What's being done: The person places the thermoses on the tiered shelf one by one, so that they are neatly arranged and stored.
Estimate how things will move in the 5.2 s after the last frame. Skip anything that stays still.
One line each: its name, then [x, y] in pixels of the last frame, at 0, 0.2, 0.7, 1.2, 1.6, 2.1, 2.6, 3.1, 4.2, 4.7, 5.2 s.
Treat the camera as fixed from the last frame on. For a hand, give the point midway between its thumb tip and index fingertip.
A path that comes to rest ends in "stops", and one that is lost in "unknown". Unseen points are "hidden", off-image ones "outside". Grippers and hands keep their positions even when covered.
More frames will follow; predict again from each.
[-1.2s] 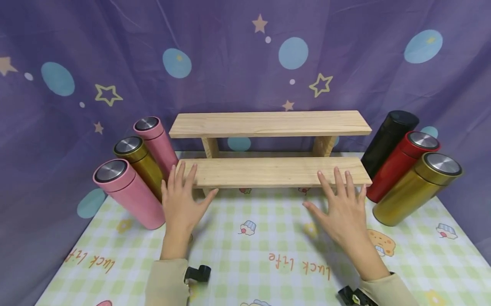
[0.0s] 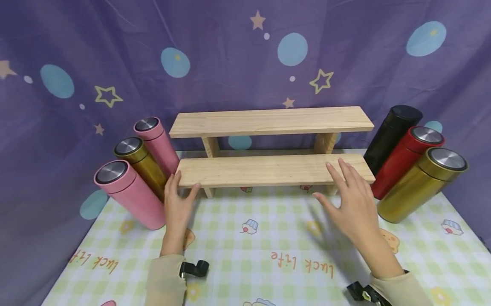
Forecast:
gold thermos: [422, 185] [422, 185] [422, 185] [422, 185] [422, 185] [422, 185] [420, 185] [418, 185] [405, 164] [386, 149] [372, 132]
right hand: [315, 179] [327, 178] [385, 192] [430, 202] [439, 199] [424, 192] [418, 188] [417, 190] [400, 172] [381, 155] [368, 135]

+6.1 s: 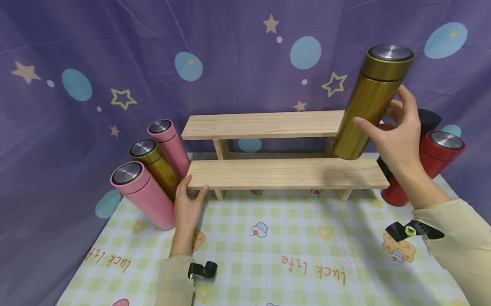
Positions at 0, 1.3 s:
gold thermos: [372, 103] [353, 76]
right hand: [368, 102] [351, 69]

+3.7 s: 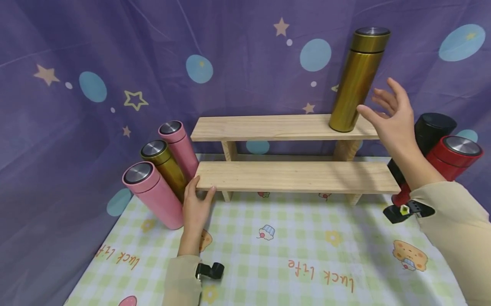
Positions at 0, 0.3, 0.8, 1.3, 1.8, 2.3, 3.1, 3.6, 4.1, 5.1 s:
red thermos: [443, 164] [443, 164] [443, 164] [443, 164] [443, 164] [443, 164] [443, 164] [443, 164] [443, 164] [445, 179]
right hand: [369, 93] [373, 102] [378, 124] [387, 143] [397, 162] [414, 179] [444, 194] [452, 195] [443, 188] [430, 174]

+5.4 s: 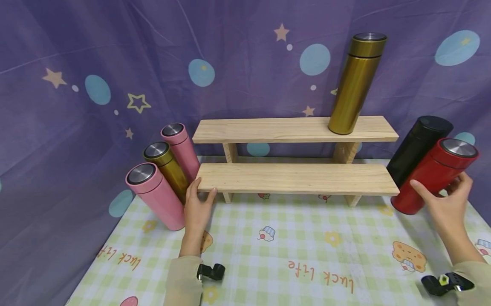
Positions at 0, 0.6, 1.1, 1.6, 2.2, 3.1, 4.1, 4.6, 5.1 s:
red thermos: [434, 175] [437, 175] [450, 172] [454, 168] [434, 162] [375, 150] [332, 134] [324, 121] [318, 106]
right hand: [429, 175] [433, 174] [446, 171] [450, 167] [422, 162] [365, 150] [324, 132] [316, 117] [311, 101]

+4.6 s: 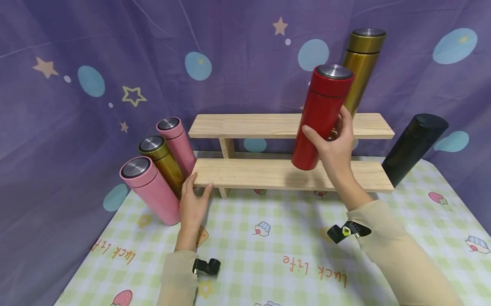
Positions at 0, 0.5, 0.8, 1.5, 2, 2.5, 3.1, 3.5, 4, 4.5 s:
red thermos: [321, 116] [316, 102] [313, 92] [313, 78] [310, 77] [302, 78] stops
right hand: [313, 113] [309, 97] [306, 86] [306, 72] [303, 71] [296, 72] [295, 75] [294, 78] [305, 81] [315, 100]

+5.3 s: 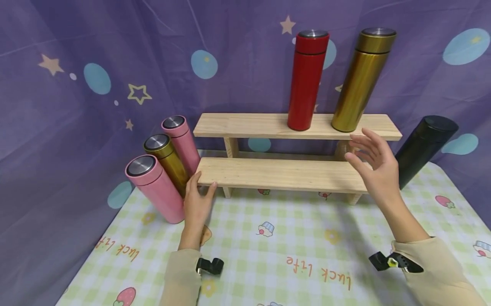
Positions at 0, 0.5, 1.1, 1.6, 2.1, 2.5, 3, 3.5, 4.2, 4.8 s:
right hand: [349, 142] [363, 156] [389, 165] [406, 172] [418, 170] [422, 170] [419, 161] [413, 155] [408, 154] [416, 156]

